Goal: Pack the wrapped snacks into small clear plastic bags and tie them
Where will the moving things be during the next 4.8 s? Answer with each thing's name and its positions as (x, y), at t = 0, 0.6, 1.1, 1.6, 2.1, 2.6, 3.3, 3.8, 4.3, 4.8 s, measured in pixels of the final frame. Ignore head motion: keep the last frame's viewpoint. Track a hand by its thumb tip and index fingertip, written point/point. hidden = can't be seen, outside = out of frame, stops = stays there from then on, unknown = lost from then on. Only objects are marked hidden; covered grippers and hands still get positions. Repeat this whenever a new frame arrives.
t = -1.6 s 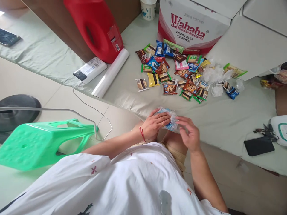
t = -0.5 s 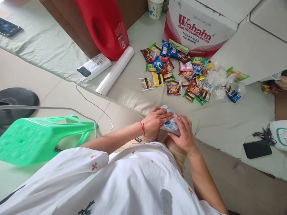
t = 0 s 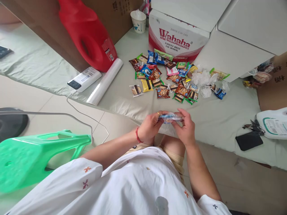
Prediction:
blue snack packets bundled in clear plastic: (171, 118) (175, 123) (212, 132) (272, 71) (263, 74) stops
clear plastic bag: (225, 87) (225, 87) (225, 87) (225, 87) (225, 87) (210, 97) (178, 116) (180, 120) (179, 124) (176, 122)
left hand: (167, 120)/(170, 115) (178, 108)/(181, 104) (170, 111)/(170, 104) (157, 111)/(158, 109) (156, 112)/(152, 118) (159, 114)/(153, 120) (179, 115)/(177, 120) (163, 113)/(162, 118) (171, 129)/(171, 128) (172, 128)/(169, 125)
right hand: (172, 121)/(177, 110) (177, 126)/(174, 124) (213, 132)/(210, 131) (282, 79)/(267, 84) (233, 106)/(235, 107) unknown

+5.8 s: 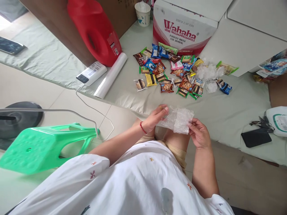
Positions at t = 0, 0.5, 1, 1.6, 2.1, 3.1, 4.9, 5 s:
clear plastic bag: (177, 119) (175, 119) (170, 118) (176, 118) (174, 93) (200, 119) (188, 110) (185, 114)
left hand: (168, 107)/(168, 109) (169, 106)/(165, 114) (167, 105)/(163, 112) (162, 101)/(158, 109) (152, 84)/(155, 91) (194, 132)/(201, 124) (174, 95)/(171, 94) (167, 96)/(166, 98)
right hand: (188, 124)/(189, 121) (193, 117)/(192, 119) (178, 117)/(179, 118) (203, 118)/(203, 117) (189, 104)/(187, 102) (189, 132)/(186, 129) (190, 131)/(187, 126) (181, 139)/(179, 131)

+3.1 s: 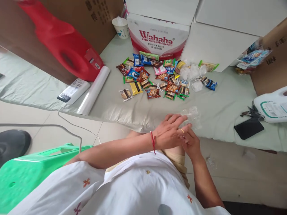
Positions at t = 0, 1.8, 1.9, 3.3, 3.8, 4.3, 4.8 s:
clear plastic bag: (189, 119) (178, 112) (176, 116) (164, 119) (166, 117) (166, 117) (165, 119)
left hand: (185, 134)/(190, 125) (160, 100)/(158, 99) (154, 101)/(153, 103) (142, 103)/(143, 98) (145, 109)/(153, 105) (146, 103)/(150, 103) (156, 108)/(155, 101)
right hand: (182, 135)/(178, 132) (183, 133)/(179, 129) (174, 143)/(171, 136) (175, 99)/(176, 104) (180, 95)/(180, 91) (151, 134)/(149, 134) (141, 142)/(138, 140)

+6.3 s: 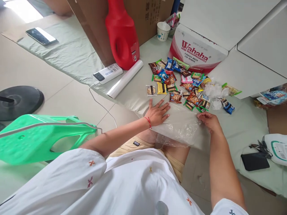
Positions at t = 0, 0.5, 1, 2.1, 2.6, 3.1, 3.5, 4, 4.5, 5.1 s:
clear plastic bag: (177, 125) (177, 123) (169, 122) (171, 118) (171, 118) (171, 117) (165, 119) (165, 118) (161, 119) (164, 119)
light green snack bar: (181, 63) (181, 63) (181, 63) (190, 70) (188, 72) (226, 73) (178, 115) (176, 116) (177, 116) (178, 115)
red snack bar: hidden hidden hidden hidden hidden (215, 83) (173, 121) (170, 117) (170, 116) (174, 118)
left hand: (169, 115)/(171, 107) (165, 109)/(165, 103) (165, 110)/(170, 103) (162, 111)/(166, 104) (162, 111)/(166, 104) (163, 111)/(167, 104) (163, 111)/(167, 103) (163, 110)/(166, 101) stops
right hand: (197, 115)/(198, 116) (203, 119)/(204, 121) (167, 110)/(165, 103) (193, 74)/(194, 74) (192, 74)/(193, 72) (214, 83)/(219, 89) (173, 117)/(175, 123) (172, 117)/(175, 116) (164, 116)/(175, 107) (172, 120)/(178, 121)

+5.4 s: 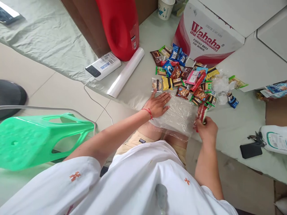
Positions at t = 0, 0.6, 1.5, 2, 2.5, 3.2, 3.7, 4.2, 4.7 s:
clear plastic bag: (176, 116) (174, 119) (177, 119) (176, 121) (175, 121) (173, 121) (169, 119) (168, 120) (173, 118)
light green snack bar: (204, 114) (177, 110) (178, 111) (178, 111) (178, 111) (174, 113) hidden hidden hidden
red snack bar: (200, 116) (173, 116) (175, 116) (175, 116) (175, 116) (173, 115) (170, 112) (170, 114) (173, 116)
red snack bar: (198, 82) (198, 82) (197, 101) (181, 108) (178, 107) (174, 109) (174, 109) (174, 112) (176, 113)
left hand: (170, 106)/(173, 97) (171, 108)/(172, 97) (169, 104)/(173, 97) (168, 107)/(174, 100) (168, 109)/(175, 105) (169, 110)/(173, 99) (163, 112)/(159, 114) (146, 125)/(155, 121) (157, 107)/(154, 111)
right hand: (197, 120)/(198, 120) (181, 114)/(184, 103) (192, 95)/(195, 97) (185, 99)/(183, 99) (183, 99)/(182, 100) (179, 110)/(175, 108) (178, 120)/(172, 115) (178, 134)/(174, 125) (189, 124)/(186, 122)

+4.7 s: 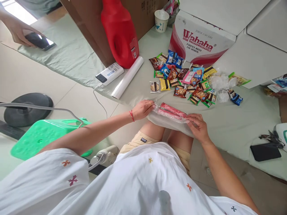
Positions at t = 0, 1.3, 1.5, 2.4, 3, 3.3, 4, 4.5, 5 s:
clear plastic bag: (171, 115) (172, 114) (171, 114) (174, 114) (180, 115) (182, 116) (175, 112) (177, 113) (176, 116)
red snack bar: (171, 114) (167, 111) (164, 111) (166, 112) (178, 117) (180, 116) (170, 113) (178, 114) hidden
red snack bar: (173, 110) (168, 107) (166, 107) (168, 109) (180, 113) (182, 114) (172, 110) (180, 112) hidden
left hand: (154, 106)/(152, 110) (162, 101)/(161, 102) (155, 102)/(156, 98) (161, 101)/(158, 101) (171, 119)/(175, 113) (173, 119)/(178, 113) (169, 114)/(173, 108) (172, 119)/(179, 112) (173, 120)/(179, 107)
right hand: (187, 121)/(184, 119) (170, 114)/(166, 107) (170, 115)/(167, 108) (172, 117)/(167, 110) (196, 112)/(199, 105) (195, 115)/(194, 118) (174, 116)/(173, 109) (186, 121)/(184, 112) (178, 115)/(176, 108)

